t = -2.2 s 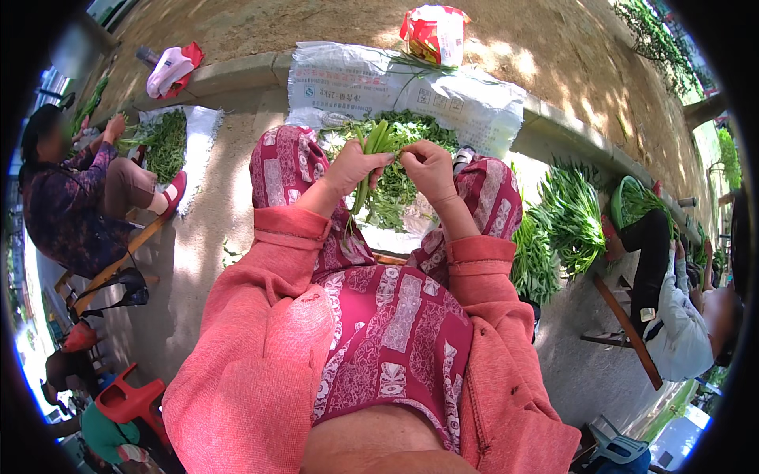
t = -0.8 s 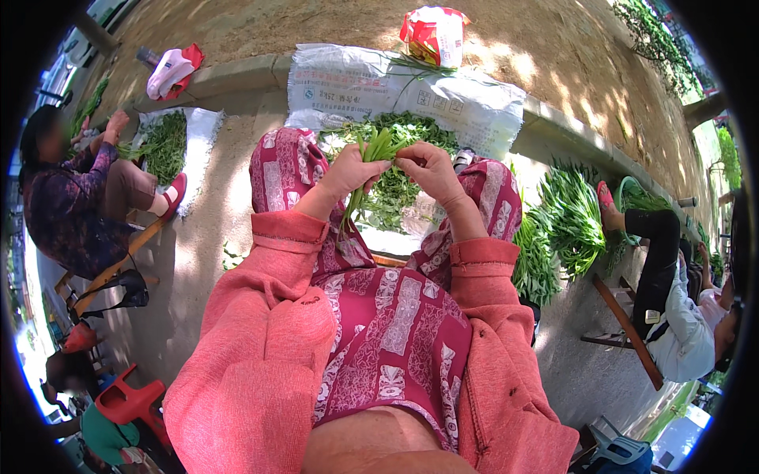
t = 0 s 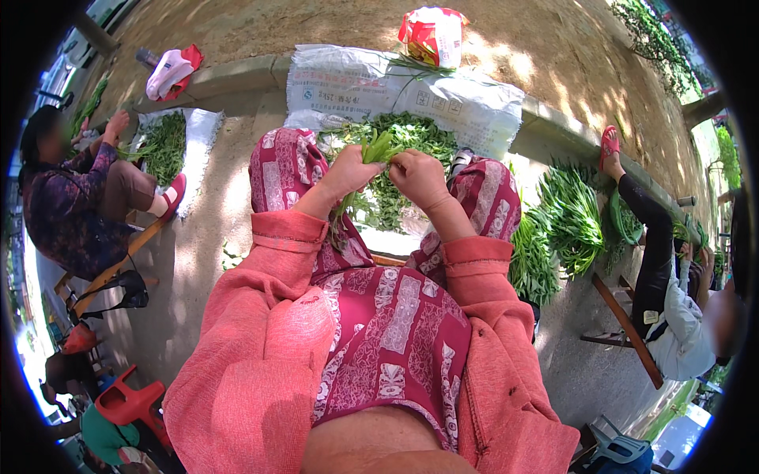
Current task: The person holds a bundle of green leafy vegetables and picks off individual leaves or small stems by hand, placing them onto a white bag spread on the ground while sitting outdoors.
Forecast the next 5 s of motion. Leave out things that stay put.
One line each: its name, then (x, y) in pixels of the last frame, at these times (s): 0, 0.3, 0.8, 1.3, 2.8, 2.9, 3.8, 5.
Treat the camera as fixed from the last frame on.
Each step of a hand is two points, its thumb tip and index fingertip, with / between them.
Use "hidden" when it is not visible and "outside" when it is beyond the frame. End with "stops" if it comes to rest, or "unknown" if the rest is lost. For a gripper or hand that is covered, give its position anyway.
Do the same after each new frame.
right hand: (394, 166)/(395, 165) (416, 148)/(416, 148) (401, 154)/(396, 150) (401, 162)/(399, 160) (424, 146)/(428, 152) (422, 148)/(427, 154) (401, 168)/(399, 169) (398, 159)/(392, 157)

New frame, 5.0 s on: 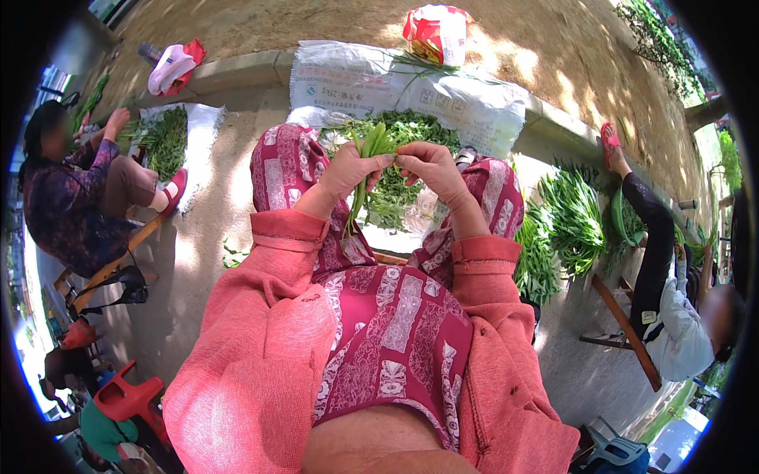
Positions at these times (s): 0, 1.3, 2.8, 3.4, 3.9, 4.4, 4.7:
right hand: (402, 158)/(395, 155) (401, 159)/(404, 157) (405, 164)/(404, 161) (432, 135)/(431, 140) (404, 159)/(398, 156) (403, 165)/(404, 163) (401, 161)/(403, 159)

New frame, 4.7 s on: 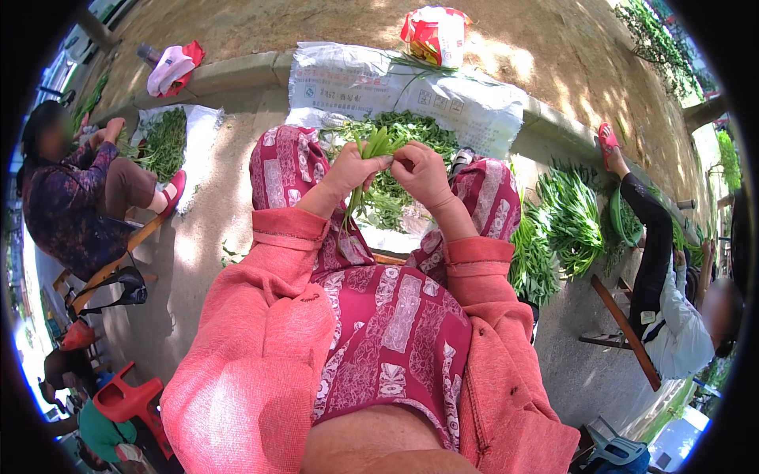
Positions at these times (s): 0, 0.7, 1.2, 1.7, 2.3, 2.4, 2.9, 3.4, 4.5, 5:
bundle of green leafy stems: (369, 164) (366, 162) (371, 165) (367, 158) (356, 153) (356, 153) (365, 159) (375, 152) (392, 167) (392, 169)
left hand: (391, 162)/(386, 168) (391, 155)/(384, 162) (393, 163)/(386, 167) (387, 155)/(385, 161) (378, 141)/(376, 143) (376, 138)/(375, 143) (369, 127)/(375, 139) (385, 128)/(388, 137) (399, 134)/(405, 144) (401, 137)/(409, 140)
right hand: (400, 161)/(402, 160) (397, 159)/(393, 157) (400, 168)/(399, 167) (398, 158)/(398, 156) (410, 147)/(414, 154) (411, 146)/(415, 155) (380, 165)/(383, 153) (380, 158)/(384, 148) (394, 152)/(387, 145) (398, 157)/(386, 154)

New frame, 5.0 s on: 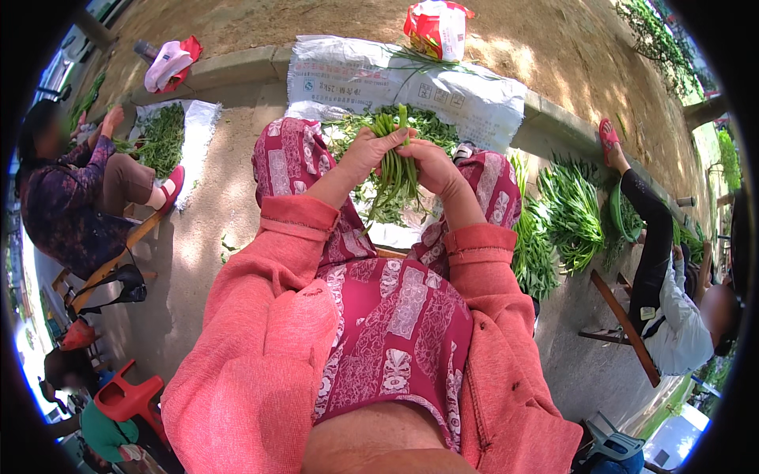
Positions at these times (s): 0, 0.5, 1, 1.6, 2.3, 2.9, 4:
bundle of green leafy stems: (394, 161) (392, 165) (387, 166) (392, 163) (393, 162) (403, 154) (417, 148)
left hand: (403, 130)/(410, 133) (402, 133)/(410, 137) (403, 132)/(408, 140) (405, 133)/(410, 138) (397, 122)/(403, 137) (387, 127)/(391, 126) (372, 129)/(374, 130)
right hand: (400, 150)/(388, 147) (403, 154)/(390, 141) (388, 160)/(382, 150) (389, 163)/(382, 148) (386, 151)/(377, 143) (406, 131)/(392, 133) (422, 122)/(416, 125)

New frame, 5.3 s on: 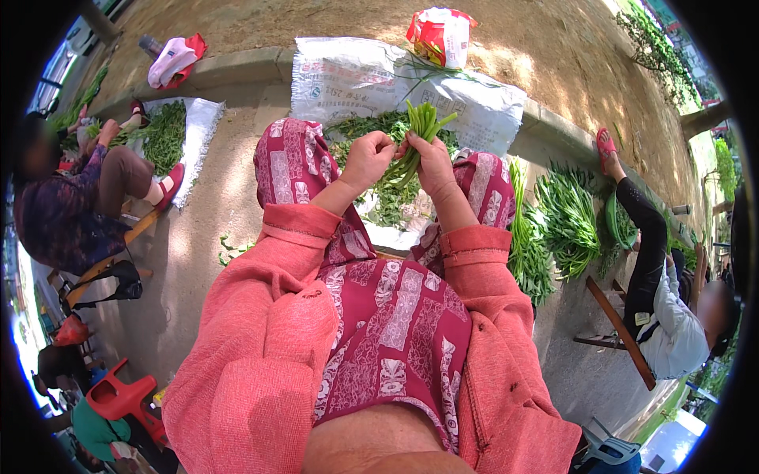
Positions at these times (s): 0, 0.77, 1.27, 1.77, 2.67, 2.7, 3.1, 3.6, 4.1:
bundle of green leafy stems: (413, 154) (413, 156) (409, 159) (412, 154) (411, 159) (411, 159) (410, 160) (427, 149) (428, 148)
left hand: (394, 146)/(393, 149) (396, 143)/(390, 141) (396, 150)/(397, 149) (396, 144)/(389, 136) (396, 145)/(394, 145) (396, 146)/(395, 145) (398, 148)/(396, 148) (383, 135)/(382, 132) (403, 155)/(401, 159)
right hand: (412, 133)/(408, 137) (410, 135)/(409, 137) (406, 138)/(404, 139) (416, 131)/(407, 132) (406, 136)/(400, 138) (405, 137)/(400, 139) (405, 138)/(403, 138) (438, 124)/(427, 124) (437, 125)/(427, 123)

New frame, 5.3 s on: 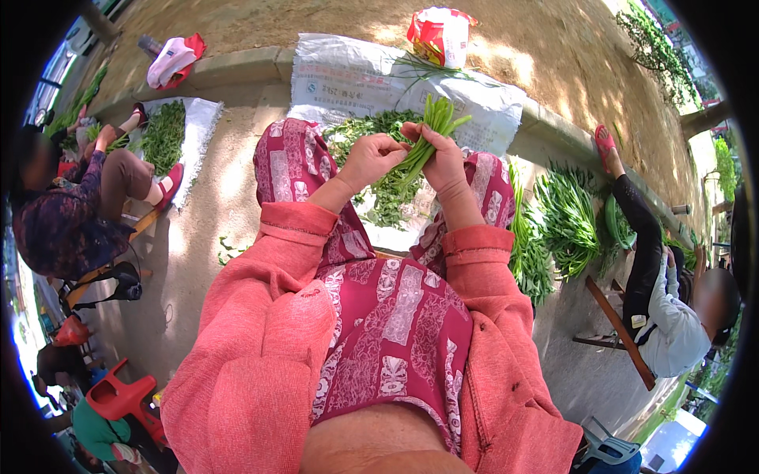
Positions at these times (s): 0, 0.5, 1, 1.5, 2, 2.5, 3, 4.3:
bundle of green leafy stems: (421, 149) (420, 148) (414, 153) (411, 159) (391, 174) (385, 163) (384, 165) (394, 174)
left hand: (404, 154)/(404, 152) (400, 154)/(404, 152) (392, 154)/(388, 152) (390, 130)/(394, 130) (407, 148)/(413, 150) (390, 124)/(402, 133) (388, 126)/(402, 131) (402, 135)/(408, 148)
right hand: (426, 126)/(416, 124) (423, 127)/(412, 127) (412, 134)/(408, 137) (411, 134)/(404, 136) (385, 165)/(374, 163) (393, 141)/(380, 148) (404, 140)/(384, 145) (386, 164)/(382, 160)

